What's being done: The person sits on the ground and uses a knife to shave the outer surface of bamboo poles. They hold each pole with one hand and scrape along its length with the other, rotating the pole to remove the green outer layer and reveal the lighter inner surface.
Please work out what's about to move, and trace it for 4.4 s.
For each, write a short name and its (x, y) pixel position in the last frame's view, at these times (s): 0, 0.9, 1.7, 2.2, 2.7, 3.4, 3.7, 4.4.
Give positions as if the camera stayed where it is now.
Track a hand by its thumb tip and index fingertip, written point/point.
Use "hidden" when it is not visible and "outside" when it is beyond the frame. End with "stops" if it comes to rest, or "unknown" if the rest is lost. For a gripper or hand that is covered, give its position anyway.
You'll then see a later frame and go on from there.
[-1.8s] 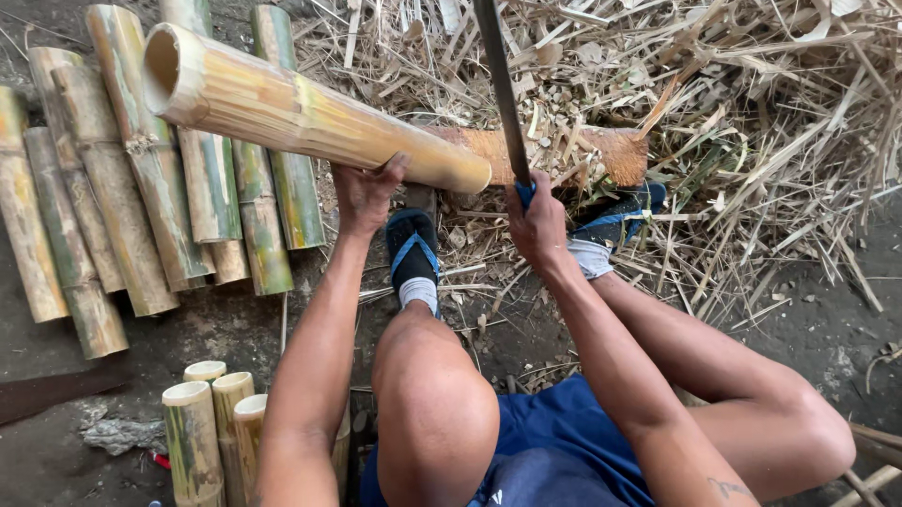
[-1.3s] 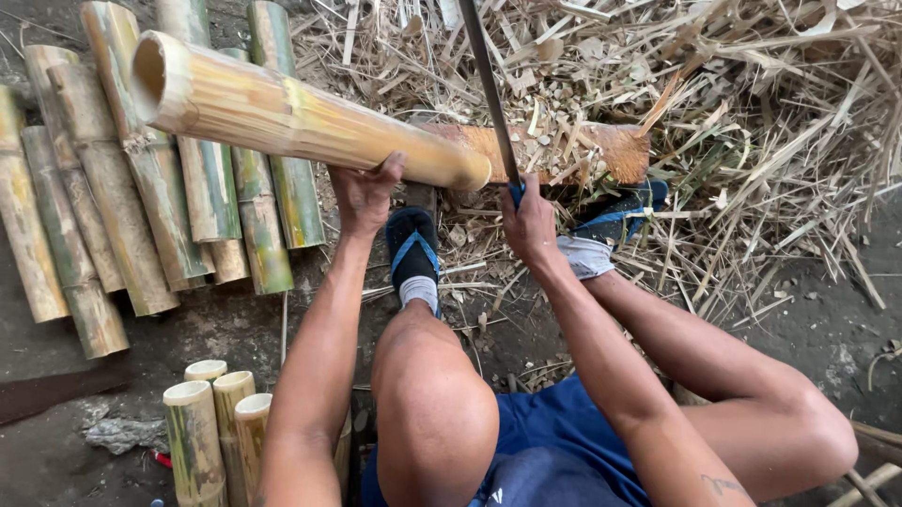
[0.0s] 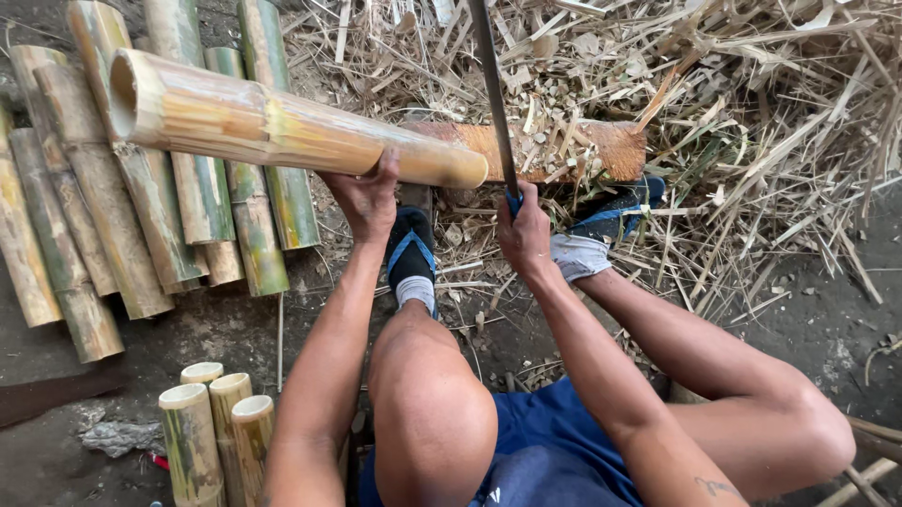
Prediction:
long knife with blue handle: (495, 101) (491, 102) (499, 89) (486, 112) (495, 101) (482, 90) (496, 110) (260, 154)
pale shaved bamboo pole: (292, 131) (291, 122) (300, 113) (297, 115) (291, 117) (301, 126) (280, 127) (128, 297)
left hand: (398, 156)/(312, 132) (400, 159)/(346, 124) (395, 141)/(327, 114) (398, 144)/(333, 116) (391, 148)/(360, 126) (397, 160)/(364, 120) (371, 163)/(351, 114) (217, 336)/(123, 302)
right hand: (503, 202)/(517, 191) (508, 197)/(521, 188) (513, 194)/(529, 178) (502, 195)/(515, 190) (506, 183)/(520, 179) (503, 184)/(516, 175) (511, 189)/(522, 189) (371, 212)/(381, 182)

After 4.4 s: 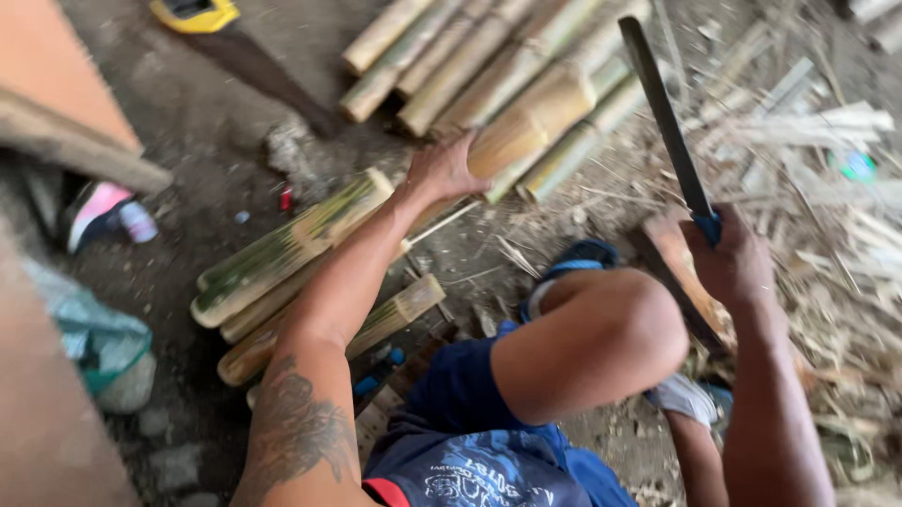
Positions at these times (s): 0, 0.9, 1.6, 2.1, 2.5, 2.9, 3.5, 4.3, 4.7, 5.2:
long knife with blue handle: (671, 138) (375, 201) (591, 184) (653, 222) (747, 213) (823, 286) (880, 279) (869, 264) (790, 278) (843, 230)
pale shaved bamboo pole: (528, 124) (282, 292) (361, 247) stops
green-skinned bamboo pole: (585, 138) (585, 138) (585, 138) (614, 129) (664, 106) (750, 102) (841, 272) (835, 241) (831, 237) (848, 251)
left hand: (492, 190)/(477, 122) (343, 272)/(321, 220) (537, 219)/(532, 187) (561, 223)/(547, 175) (622, 211)/(613, 189) (778, 151)/(732, 99) (893, 292)/outside (882, 247)/(870, 144) (881, 239)/(855, 131) (884, 259)/(869, 157)
right hand: (685, 224)/(705, 217) (440, 205)/(443, 182) (637, 235)/(647, 214) (664, 277)/(679, 273) (714, 283)/(716, 290) (759, 354)/(766, 355) (781, 347)/(803, 348) (768, 353)/(777, 349) (749, 342)/(761, 343) (764, 316)/(791, 319)

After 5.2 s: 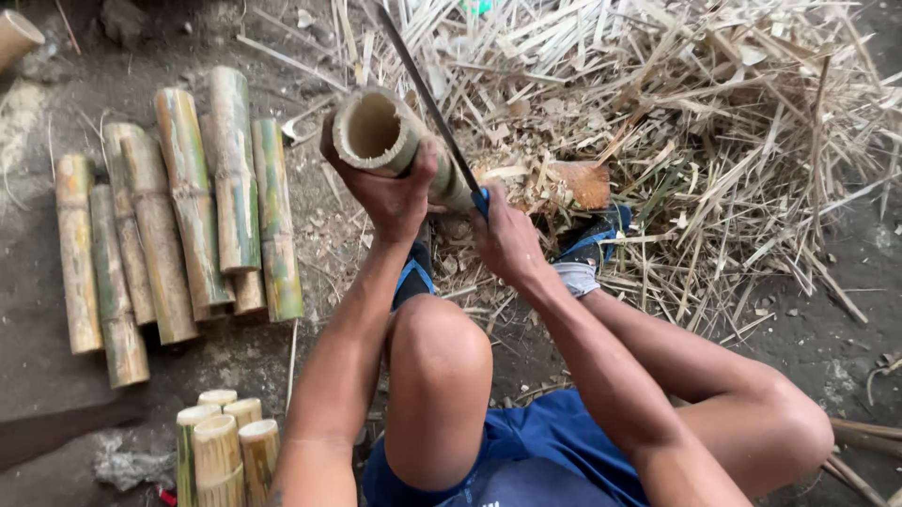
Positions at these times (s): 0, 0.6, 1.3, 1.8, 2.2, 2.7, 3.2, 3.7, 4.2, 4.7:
long knife with blue handle: (438, 120) (482, 116) (489, 188) (515, 126) (474, 157) (459, 149) (523, 230) (518, 217) (499, 198) (471, 160)
green-skinned bamboo pole: (420, 155) (412, 167) (416, 160) (420, 165) (406, 169) (403, 159) (389, 169) (451, 176) (458, 200) (427, 182)
left hand: (427, 147)/(336, 111) (408, 156)/(317, 124) (419, 152)/(327, 116) (409, 176)/(337, 129) (393, 178)/(331, 137) (404, 168)/(335, 127) (359, 159)/(270, 113) (435, 167)/(350, 104) (438, 207)/(374, 148) (409, 179)/(326, 137)
right hand: (475, 210)/(488, 194) (502, 227)/(514, 211) (503, 235)/(516, 227) (516, 222)/(531, 198) (499, 237)/(510, 233) (485, 227)/(498, 217) (539, 283)/(550, 275) (528, 264)/(530, 270) (504, 224)/(500, 243) (493, 220)/(491, 237)

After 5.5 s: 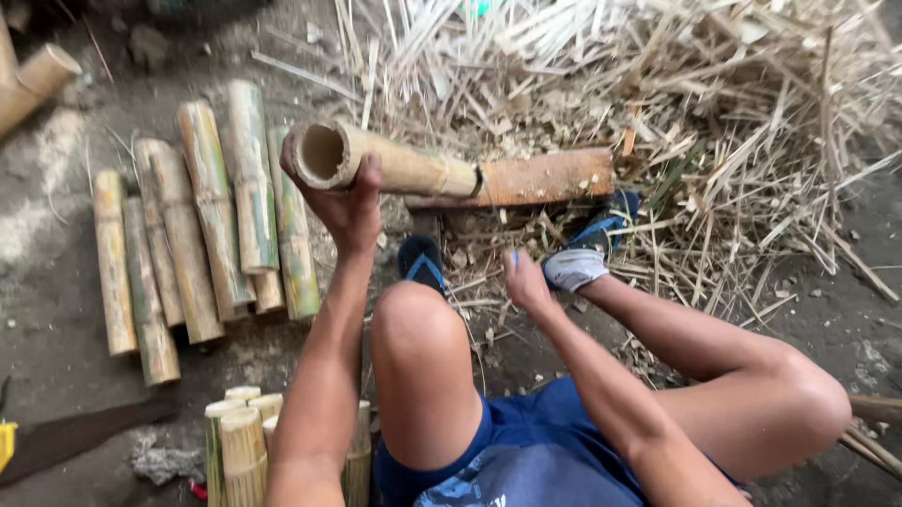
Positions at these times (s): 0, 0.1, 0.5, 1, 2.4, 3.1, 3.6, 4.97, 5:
long knife with blue handle: (496, 214) (505, 222) (492, 207) (457, 212) (502, 214) (463, 153) (444, 145) (471, 164) (470, 164)
green-skinned bamboo pole: (392, 165) (397, 161) (392, 161) (416, 160) (393, 164) (395, 168) (381, 158) (389, 173) (390, 172)
left hand: (370, 158)/(291, 128) (371, 154)/(287, 124) (364, 164)/(291, 125) (403, 173)/(331, 120) (369, 157)/(292, 132) (386, 187)/(317, 141) (371, 163)/(294, 130) (378, 203)/(328, 141) (379, 204)/(330, 142)
right hand: (507, 248)/(511, 252) (518, 265)/(523, 274) (505, 250)/(510, 260) (476, 240)/(478, 240) (502, 252)/(506, 258) (485, 210)/(482, 222) (461, 196)/(458, 210) (490, 220)/(490, 228) (494, 219)/(491, 224)

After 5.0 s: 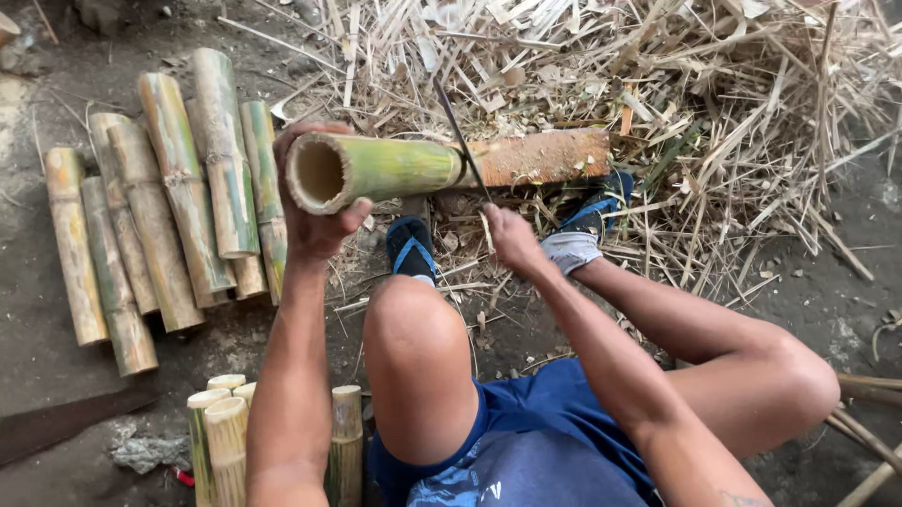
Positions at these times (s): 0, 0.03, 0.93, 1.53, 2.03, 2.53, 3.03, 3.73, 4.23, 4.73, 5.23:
long knife with blue handle: (465, 152) (463, 152) (407, 176) (460, 158) (492, 187) (406, 179) (417, 180) (456, 181) (457, 164) (457, 162) (451, 155)
green-skinned bamboo pole: (383, 168) (384, 166) (390, 153) (370, 159) (370, 165) (386, 158) (371, 159) (361, 158) (393, 157) (394, 156) (383, 153)
left hand: (372, 200)/(316, 132) (373, 201)/(318, 133) (379, 174)/(292, 121) (349, 169)/(269, 142) (330, 178)/(248, 145) (374, 176)/(290, 127) (359, 173)/(274, 140) (341, 163)/(250, 137) (372, 162)/(294, 120) (373, 166)/(294, 115) (361, 163)/(289, 118)
right hand: (485, 211)/(483, 218) (488, 210)/(485, 214) (454, 236)/(459, 233) (472, 197)/(472, 223) (500, 220)/(500, 249) (455, 234)/(460, 237) (451, 220)/(452, 224) (482, 229)/(483, 243) (484, 219)/(485, 238) (484, 209)/(485, 232) (486, 220)/(488, 241)

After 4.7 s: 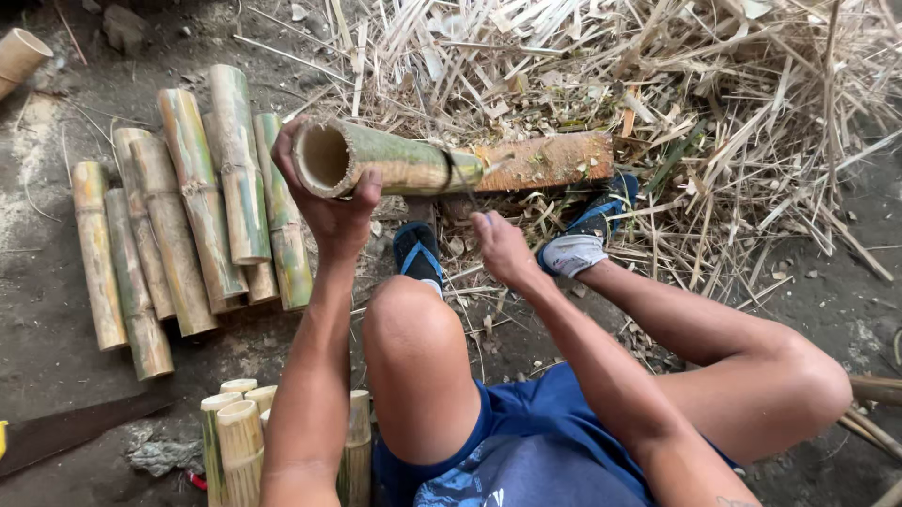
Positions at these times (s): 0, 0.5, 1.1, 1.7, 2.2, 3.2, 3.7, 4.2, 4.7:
long knife with blue handle: (457, 169) (451, 163) (441, 161) (410, 187) (430, 193) (506, 221) (492, 201) (455, 143) (453, 154)
green-skinned bamboo pole: (392, 163) (381, 161) (391, 171) (393, 169) (384, 173) (342, 138) (316, 118) (326, 108) (301, 111)
left hand: (372, 173)/(295, 125) (360, 170)/(291, 128) (374, 184)/(290, 142) (375, 191)/(309, 136) (354, 210)/(304, 144) (316, 160)/(309, 126) (373, 131)/(301, 126) (369, 121)/(311, 114) (360, 131)/(298, 125)
right hand: (484, 215)/(486, 238) (487, 226)/(489, 246) (475, 236)/(478, 249) (461, 245)/(467, 252) (469, 240)/(473, 247) (505, 272)/(520, 271) (501, 248)/(513, 245) (477, 205)/(481, 203) (479, 210)/(489, 205)

